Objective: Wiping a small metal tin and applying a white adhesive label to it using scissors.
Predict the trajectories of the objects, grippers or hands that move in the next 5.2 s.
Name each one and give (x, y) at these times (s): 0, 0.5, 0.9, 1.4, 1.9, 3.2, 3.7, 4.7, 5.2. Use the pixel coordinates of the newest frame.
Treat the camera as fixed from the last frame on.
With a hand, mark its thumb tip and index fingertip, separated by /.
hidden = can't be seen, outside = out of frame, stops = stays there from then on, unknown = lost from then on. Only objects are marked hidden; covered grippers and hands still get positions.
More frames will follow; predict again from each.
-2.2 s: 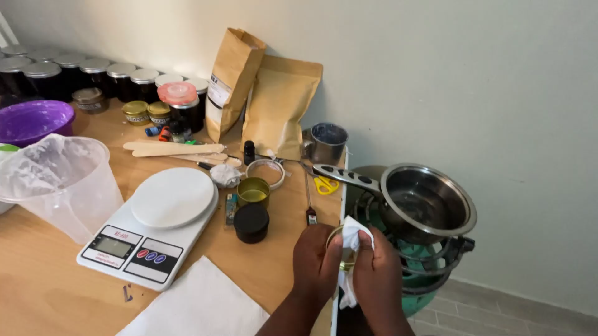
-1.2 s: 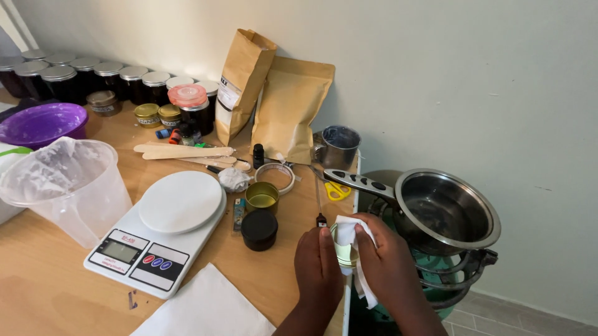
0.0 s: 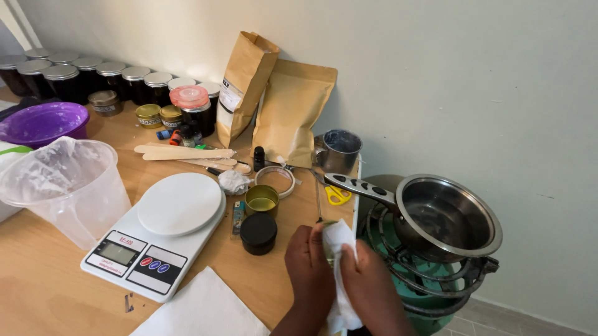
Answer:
gold tin lid: (329, 243) (324, 238) (321, 235) (314, 219) (342, 225) (320, 239) hidden hidden hidden
white wiping tissue: (342, 261) (351, 268) (356, 260) (305, 248) (313, 241) (351, 240) (349, 241) (321, 235) (332, 226)
left hand: (315, 227)/(323, 246) (339, 235)/(331, 263) (294, 219)/(307, 215) (291, 216)/(314, 196) (323, 227)/(341, 214) (308, 214)/(335, 206) (342, 259)/(341, 229) (274, 259)/(296, 232) (294, 227)/(336, 203)
right hand: (344, 247)/(341, 266) (356, 246)/(351, 256) (359, 238)/(346, 261) (299, 275)/(297, 239) (317, 268)/(312, 241) (353, 252)/(342, 252) (334, 257)/(352, 226) (316, 267)/(334, 225) (321, 259)/(340, 216)

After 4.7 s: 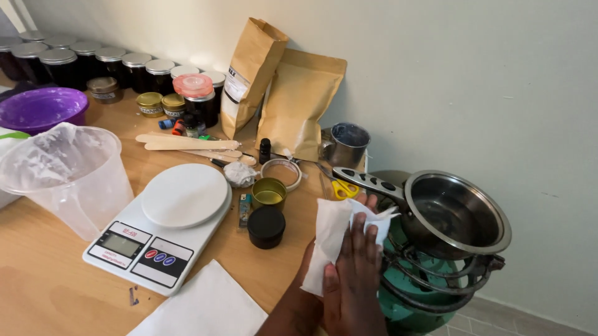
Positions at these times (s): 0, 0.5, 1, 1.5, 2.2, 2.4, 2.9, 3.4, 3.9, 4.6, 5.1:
gold tin lid: hidden hidden hidden (346, 236) (352, 261) (348, 257) (335, 247) (334, 256) (342, 242) (346, 239) (324, 232)
white wiping tissue: (336, 233) (349, 224) (341, 232) (445, 244) (370, 238) (361, 241) (367, 241) (354, 232) (345, 260) (370, 273) (351, 230)
left hand: (282, 256)/(305, 228) (305, 224)/(348, 200) (305, 215)/(361, 199) (316, 207)/(359, 194) (350, 223)/(371, 219) (327, 212)/(350, 222) (302, 211)/(353, 197) (335, 221)/(366, 198) (336, 216)/(351, 208) (308, 204)/(346, 209) (305, 209)/(361, 213)
right hand: (332, 266)/(350, 223) (337, 258)/(357, 215) (349, 256)/(336, 233) (424, 247)/(418, 251) (381, 237)/(390, 215) (361, 250)/(393, 238) (378, 247)/(390, 239) (344, 277)/(335, 236) (339, 280)/(334, 259) (368, 244)/(363, 245) (345, 255)/(334, 218)

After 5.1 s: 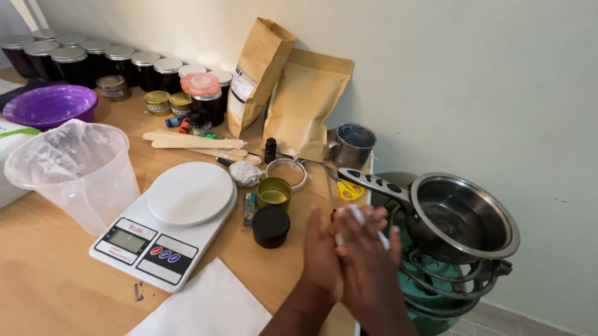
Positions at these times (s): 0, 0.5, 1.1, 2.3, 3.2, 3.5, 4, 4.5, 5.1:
gold tin lid: (331, 228) (312, 221) (317, 226) (324, 228) (296, 229) (335, 249) (332, 256) (333, 262) (332, 264)
small gold metal tin: (274, 192) (274, 192) (274, 192) (281, 181) (328, 265) (328, 276) (323, 272) (329, 277) (328, 281)
white wiping tissue: (359, 224) (377, 233) (316, 170) stops
left hand: (313, 205)/(369, 210) (317, 224)/(316, 205) (327, 222)/(322, 205) (330, 225)/(329, 209) (289, 213)/(297, 197) (329, 224)/(345, 210) (283, 208)/(316, 203) (325, 240)/(335, 235) (327, 243)/(335, 242)
right hand: (352, 250)/(342, 214) (377, 250)/(380, 219) (312, 182)/(319, 171) (302, 172)/(298, 177) (349, 248)/(343, 251) (320, 288)/(346, 224) (321, 279)/(336, 235) (319, 277)/(334, 230) (312, 295)/(337, 235)

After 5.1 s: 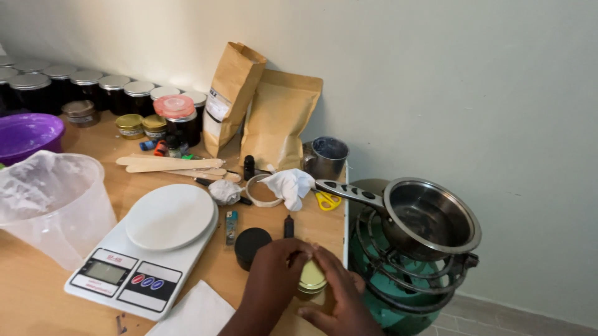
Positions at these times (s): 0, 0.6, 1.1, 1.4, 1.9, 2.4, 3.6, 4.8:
gold tin lid: (312, 274) (325, 252) (324, 255) (324, 259) (295, 252) (275, 253) (306, 242) hidden
small gold metal tin: (309, 291) (327, 268) (324, 271) (324, 276) (285, 234) (295, 250) (319, 248) (320, 279)
white wiping tissue: (290, 187) (290, 187) (290, 187) (290, 187) (290, 187) (305, 172) (306, 267) (329, 248)
left hand: (305, 255)/(313, 253) (315, 286)/(316, 244) (327, 281)/(323, 255) (328, 292)/(310, 270) (255, 219)/(292, 220) (248, 217)/(295, 228) (302, 227)/(317, 232) (318, 244)/(327, 253)
right hand: (295, 307)/(315, 246) (334, 283)/(335, 243) (321, 287)/(332, 248) (323, 295)/(335, 252) (302, 203)/(287, 203) (331, 199)/(326, 183) (289, 288)/(311, 307) (332, 253)/(322, 239)

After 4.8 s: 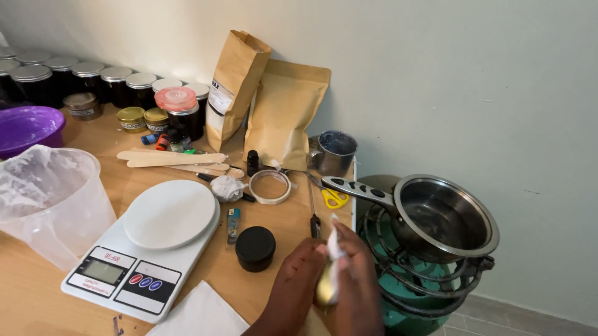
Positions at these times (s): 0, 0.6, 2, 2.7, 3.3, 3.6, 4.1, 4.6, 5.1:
gold tin lid: hidden (323, 284) (299, 286) stops
small gold metal tin: (325, 285) (324, 294) (296, 305) stops
white wiping tissue: (335, 252) (368, 269) (350, 276) (355, 297) (207, 312) (219, 317) (232, 335) stops
round black tin: (255, 248) (255, 248) (255, 248) (255, 248) (255, 248) (255, 248) (255, 248) (263, 255) (274, 205)
left hand: (324, 248)/(333, 257) (347, 288)/(341, 269) (304, 259)/(312, 251) (330, 285)/(329, 268) (192, 317)/(170, 269) (213, 317)/(216, 294) (280, 293)/(280, 232) (253, 265)/(277, 231) (264, 230)/(296, 219)
right hand: (338, 259)/(327, 242) (371, 251)/(351, 239) (380, 256)/(382, 245) (395, 281)/(400, 281) (300, 310)/(321, 254) (283, 308)/(303, 256) (283, 314)/(309, 257) (286, 309)/(307, 258) (289, 307)/(309, 259)

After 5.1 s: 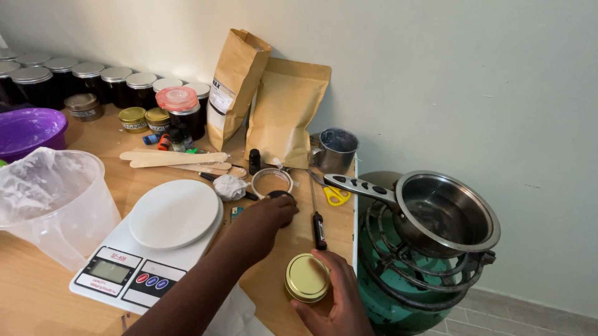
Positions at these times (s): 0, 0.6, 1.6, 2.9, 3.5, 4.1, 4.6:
gold tin lid: (307, 276) (309, 272) (261, 276) stops
small gold metal tin: (305, 297) (306, 292) (273, 281) stops
white adhesive tape roll: (272, 182) (277, 179) (273, 174) (357, 242) (332, 243) (332, 248) (329, 242)
left hand: (269, 225)/(300, 214) (246, 192)/(258, 198) (293, 198)/(276, 198) (346, 275)/(357, 274) (348, 269)/(319, 277) (348, 275)/(325, 282) (351, 272)/(329, 279)
right hand: (295, 299)/(313, 252) (294, 298)/(314, 252) (305, 247)/(303, 258) (399, 238)/(378, 242) (353, 258)/(349, 250) (358, 273)/(357, 274) (355, 262)/(351, 259)

